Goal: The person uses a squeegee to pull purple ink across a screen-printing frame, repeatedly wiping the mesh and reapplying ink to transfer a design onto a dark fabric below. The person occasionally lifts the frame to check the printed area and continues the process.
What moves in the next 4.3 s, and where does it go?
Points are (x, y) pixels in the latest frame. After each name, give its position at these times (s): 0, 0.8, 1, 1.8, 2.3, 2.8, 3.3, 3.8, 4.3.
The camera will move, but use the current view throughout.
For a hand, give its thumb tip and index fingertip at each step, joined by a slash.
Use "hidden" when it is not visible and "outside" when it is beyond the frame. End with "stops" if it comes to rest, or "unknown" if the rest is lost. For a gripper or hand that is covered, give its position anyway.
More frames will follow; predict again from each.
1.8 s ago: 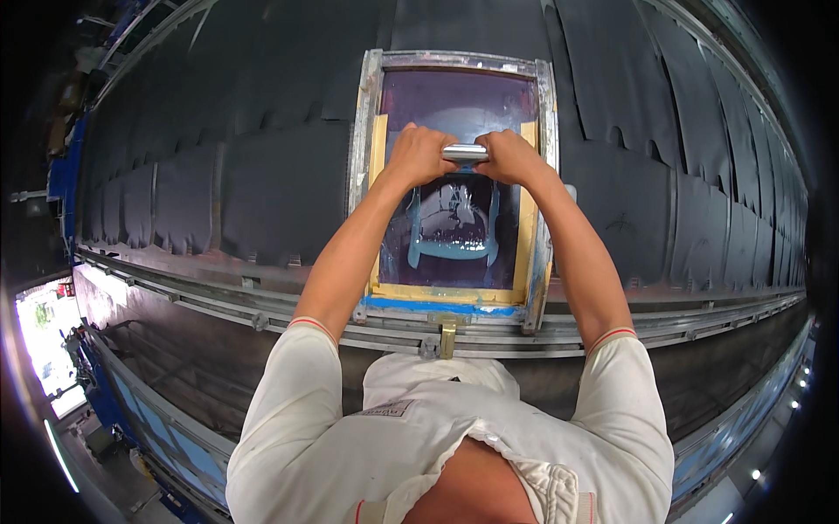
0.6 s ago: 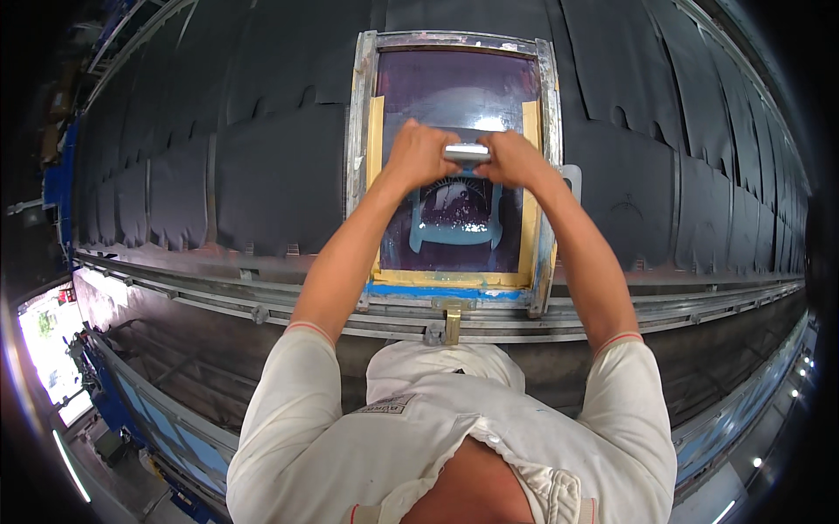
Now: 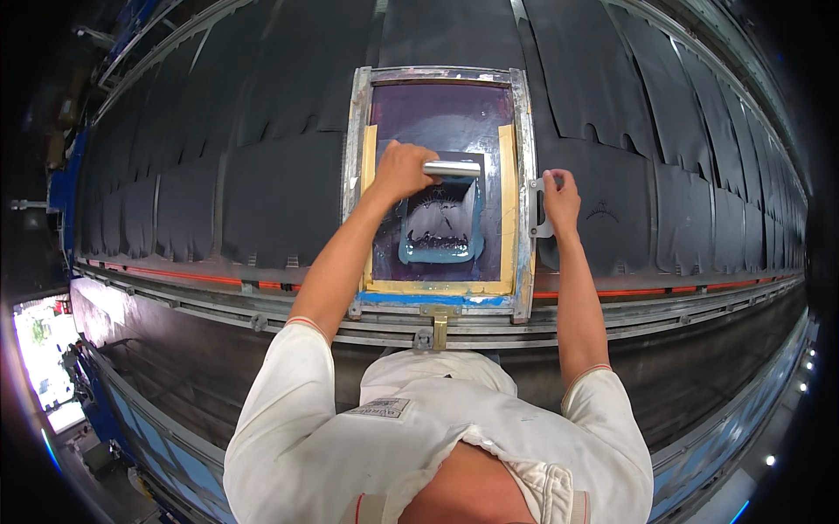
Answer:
metal-handled squeegee: (448, 170) (436, 272) (433, 288) (450, 177) (450, 158) (452, 215) (451, 162) (453, 196) (447, 259)
left hand: (439, 183)/(437, 169) (420, 283)/(428, 265) (418, 298)/(429, 280) (439, 191)/(439, 181) (439, 172)/(437, 165) (440, 220)/(438, 210) (447, 173)/(440, 163) (441, 206)/(437, 194) (426, 269)/(441, 251)
right hand: (548, 174)/(551, 174) (533, 174)/(532, 174) (541, 173)/(539, 174) (460, 192)/(465, 181) (463, 177)/(466, 164) (465, 223)/(469, 212) (464, 178)/(465, 165) (531, 183)/(546, 171) (557, 167)/(556, 170)

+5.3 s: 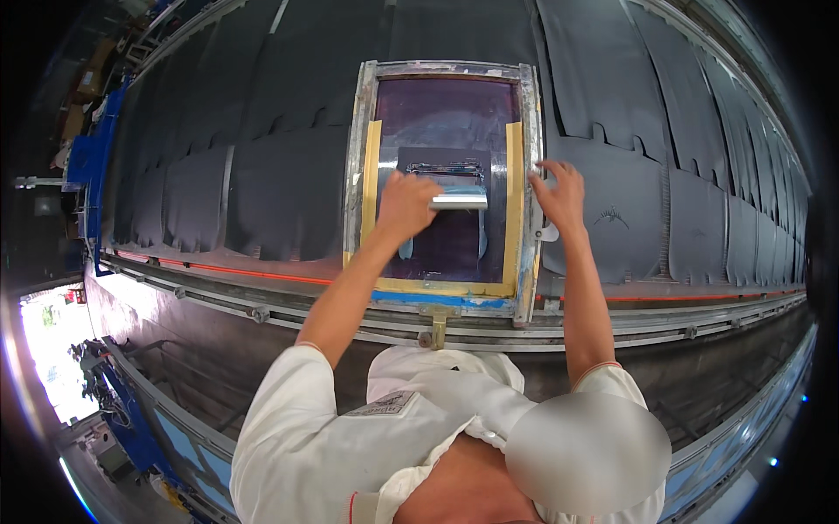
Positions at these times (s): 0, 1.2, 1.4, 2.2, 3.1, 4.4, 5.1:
metal-handled squeegee: (454, 199) (447, 238) (450, 183) (448, 243) (457, 246) (448, 211) (444, 243)
left hand: (433, 208)/(438, 198) (438, 241)/(435, 232) (439, 196)/(438, 186) (438, 241)/(434, 235) (435, 256)/(447, 240) (442, 215)/(434, 208) (437, 245)/(430, 236)
right hand: (530, 171)/(537, 160) (464, 242)/(466, 231) (466, 200)/(470, 187) (461, 247)/(465, 232) (559, 162)/(560, 167) (464, 218)/(466, 206) (460, 247)/(463, 236)

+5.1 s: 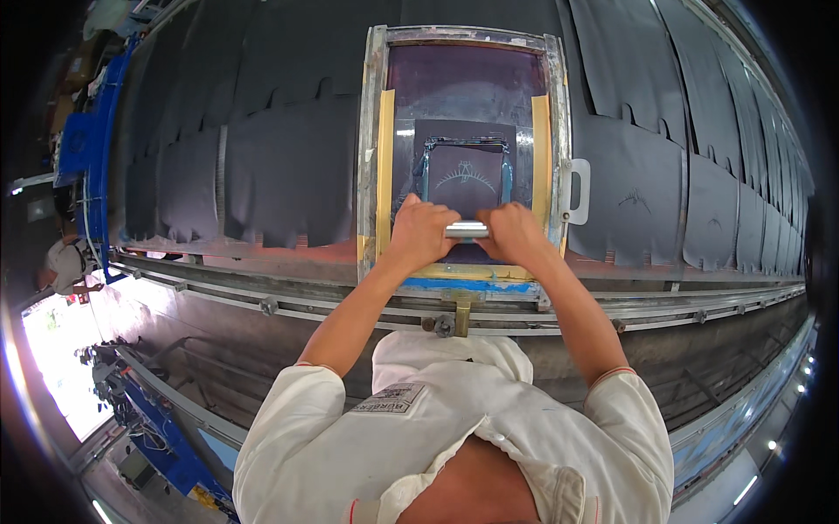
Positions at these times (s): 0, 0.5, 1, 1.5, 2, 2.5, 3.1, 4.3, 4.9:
metal-handled squeegee: (465, 231) (470, 131) (466, 247) (474, 159) (396, 259) (292, 248) (300, 136) (306, 162) (308, 196)
screen-printing frame with purple mesh: (465, 159) (465, 159) (465, 159) (460, 162) (400, 147) (305, 157) stops
left hand: (459, 233)/(450, 223) (462, 147)/(456, 137) (442, 253)/(450, 241) (459, 167)/(458, 156) (369, 264)/(382, 251) (288, 249)/(285, 242) (294, 151)/(290, 143) (297, 173)/(291, 165) (299, 204)/(293, 199)
right hand: (482, 234)/(485, 221) (485, 150)/(485, 134) (512, 187)/(520, 167) (570, 157)/(572, 161) (518, 138)/(519, 139) (397, 135)/(405, 136) (313, 147)/(319, 136) (321, 173)/(324, 160) (333, 184)/(347, 169)

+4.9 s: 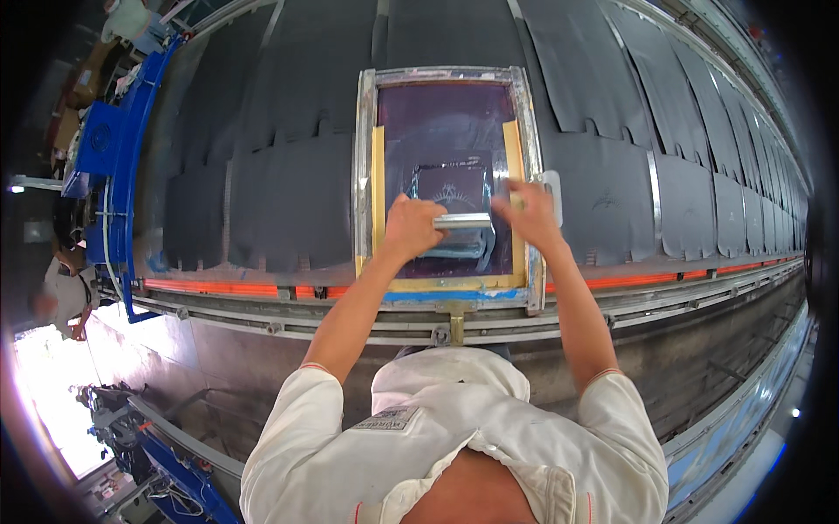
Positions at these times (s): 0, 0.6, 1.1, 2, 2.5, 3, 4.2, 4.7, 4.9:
metal-handled squeegee: (458, 221) (432, 259) (285, 290) (297, 244) (299, 246) (300, 189) (207, 262) (196, 261) (198, 222)
screen-printing frame with purple mesh: (450, 186) (430, 181) (297, 191) (293, 197) (293, 197) (293, 197) (206, 208) (199, 212) (198, 211)
left hand: (446, 229)/(439, 224) (410, 268)/(424, 250) (277, 294)/(280, 281) (290, 248)/(286, 235) (293, 249)/(288, 238) (294, 207)/(288, 199) (202, 267)/(202, 257) (190, 267)/(189, 257) (193, 227)/(191, 219)
right hand: (499, 208)/(506, 195) (536, 157)/(537, 164) (388, 169)/(394, 172) (309, 243)/(311, 234) (310, 246)/(312, 235) (311, 205)/(313, 192) (265, 183)/(274, 180) (249, 187)/(257, 186) (221, 191)/(230, 184)

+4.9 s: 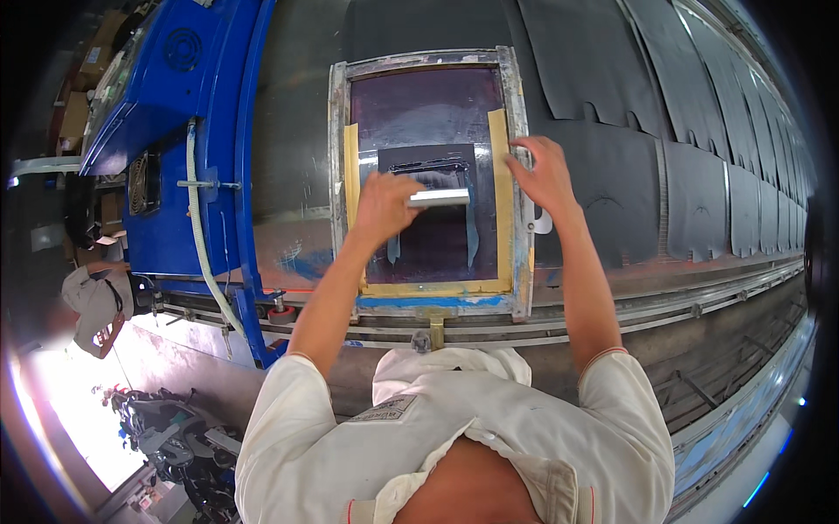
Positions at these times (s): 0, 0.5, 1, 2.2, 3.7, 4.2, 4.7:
metal-handled squeegee: (434, 199) (436, 241) (439, 248) (437, 264) (332, 241) (299, 449) (279, 473)
screen-printing frame with purple mesh: (430, 182) (431, 179) (431, 179) (431, 182) (414, 154) (244, 392) (236, 434)
left hand: (418, 205)/(419, 193) (427, 241)/(424, 229) (428, 248)/(425, 237) (423, 271)/(432, 257) (316, 247)/(318, 240) (298, 462)/(296, 450) (277, 482)/(285, 480)
right hand: (505, 159)/(510, 151) (455, 239)/(454, 226) (457, 245)/(456, 234) (529, 158)/(542, 150) (551, 151)/(551, 147) (292, 295)/(291, 285) (215, 364)/(217, 361)

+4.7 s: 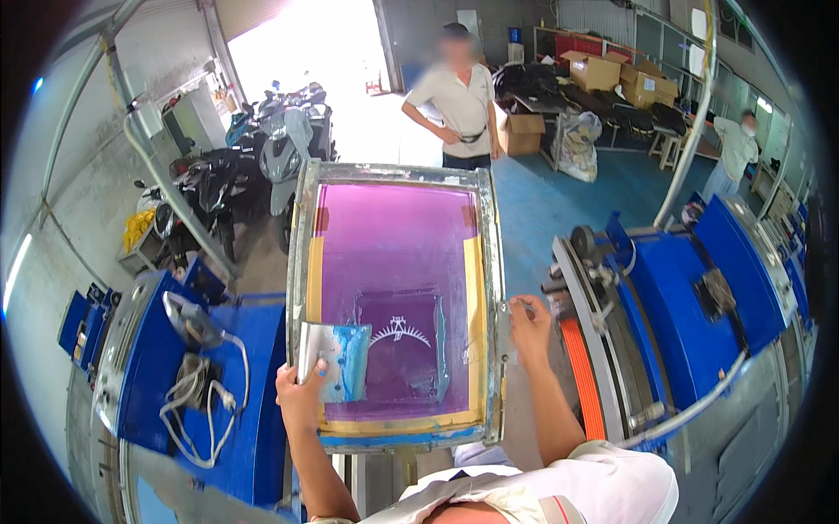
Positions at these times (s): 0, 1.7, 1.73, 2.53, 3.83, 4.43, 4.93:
metal-handled squeegee: (333, 362) (586, 117) (592, 114) (699, 147) hidden (770, 404) (775, 379)
screen-printing frame with purple mesh: (397, 305) (617, 126) (621, 125) (716, 162) hidden (759, 396) (756, 400)
left hand: (323, 361)/(313, 363) (582, 109)/(579, 112) (589, 108)/(586, 111) (699, 141)/(699, 145) unknown
right hand: (512, 302)/(511, 302) (634, 146)/(636, 150) (638, 146)/(639, 150) (722, 187)/(723, 190) (784, 350)/(780, 355) (743, 361)/(738, 363) (749, 367)/(744, 368)

